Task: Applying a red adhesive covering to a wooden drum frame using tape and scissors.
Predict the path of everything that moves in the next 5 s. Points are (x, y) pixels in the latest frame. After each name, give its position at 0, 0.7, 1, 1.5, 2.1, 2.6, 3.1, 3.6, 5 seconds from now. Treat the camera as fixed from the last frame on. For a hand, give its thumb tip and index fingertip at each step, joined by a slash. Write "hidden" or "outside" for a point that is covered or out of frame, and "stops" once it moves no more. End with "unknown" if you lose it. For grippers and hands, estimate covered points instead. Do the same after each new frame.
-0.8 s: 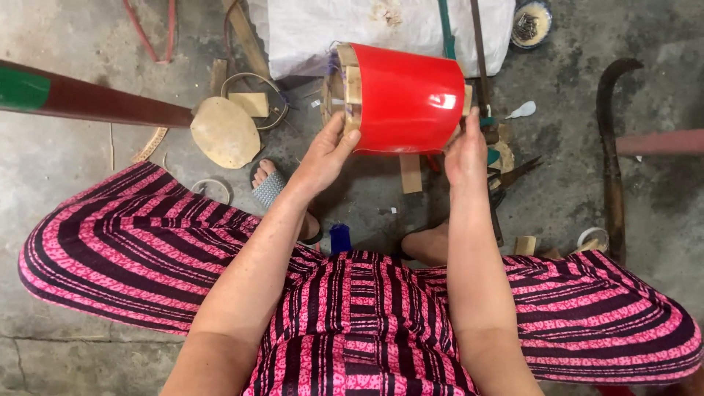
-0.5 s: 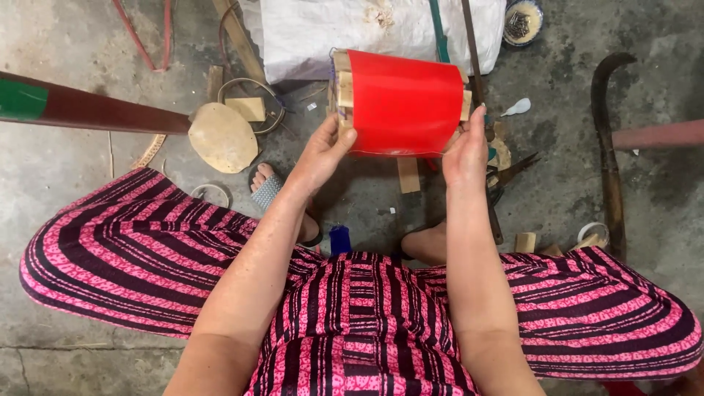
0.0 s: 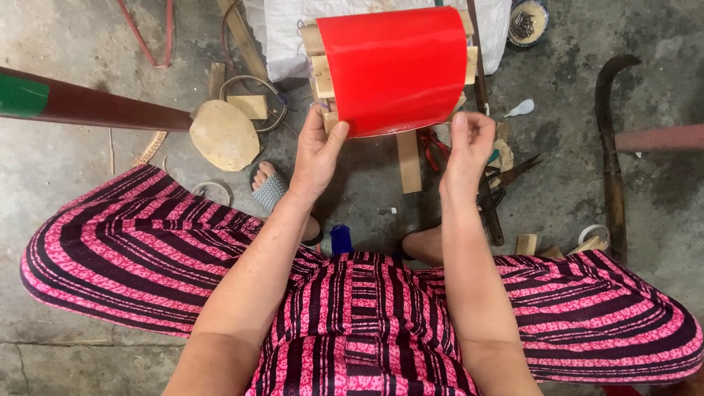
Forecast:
wooden slatted drum frame: (387, 70) (397, 72) (394, 71) (379, 71) (376, 73) (378, 76) (381, 77) (404, 82) (349, 78)
red adhesive sheet with white backing: (394, 72) (405, 74) (402, 73) (383, 76) (377, 82) (381, 86) (385, 87) (413, 87) (369, 91)
left hand: (344, 118)/(344, 108) (347, 127)/(347, 116) (345, 124)/(345, 110) (328, 108)/(332, 95) (319, 105)/(326, 96) (320, 104)/(329, 98) (325, 106)/(333, 100) (359, 123)/(359, 110) (296, 96)/(308, 92)
right hand: (458, 116)/(464, 113) (410, 129)/(408, 127) (411, 129)/(413, 122) (404, 127)/(407, 120) (395, 137)/(402, 114) (398, 145)/(414, 114) (402, 151)/(419, 121) (380, 154)/(367, 167) (379, 173)/(376, 189)

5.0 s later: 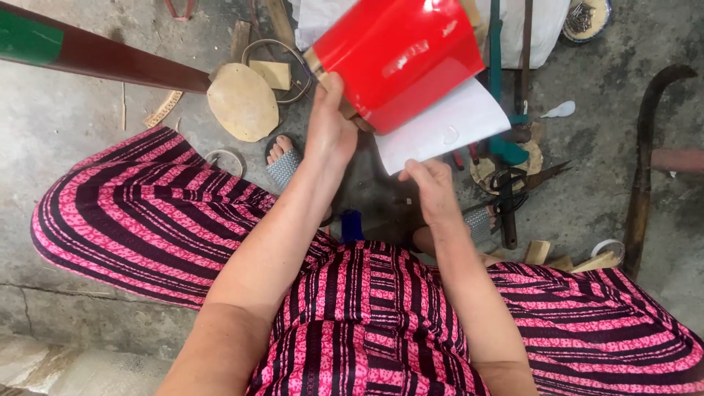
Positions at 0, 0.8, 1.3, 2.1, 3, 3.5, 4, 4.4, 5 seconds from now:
wooden slatted drum frame: (391, 57) (417, 96) (415, 147) (418, 59) (390, 55) (411, 150) (407, 117) (418, 102) (372, 75)
red adhesive sheet with white backing: (409, 75) (439, 84) (534, 41) (600, 112) hidden hidden outside (622, 112) (614, 131)
left hand: (330, 71)/(344, 68) (353, 87)/(358, 76) (372, 124)/(374, 107) (376, 36)/(371, 29) (338, 40)/(340, 27) (395, 153)/(398, 139) (377, 121)/(379, 118) (382, 99)/(387, 88) (321, 61)/(319, 43)
right hand: (406, 164)/(400, 180) (527, 123)/(520, 120) (621, 104)/(610, 103) (572, 210)/(570, 204) unknown

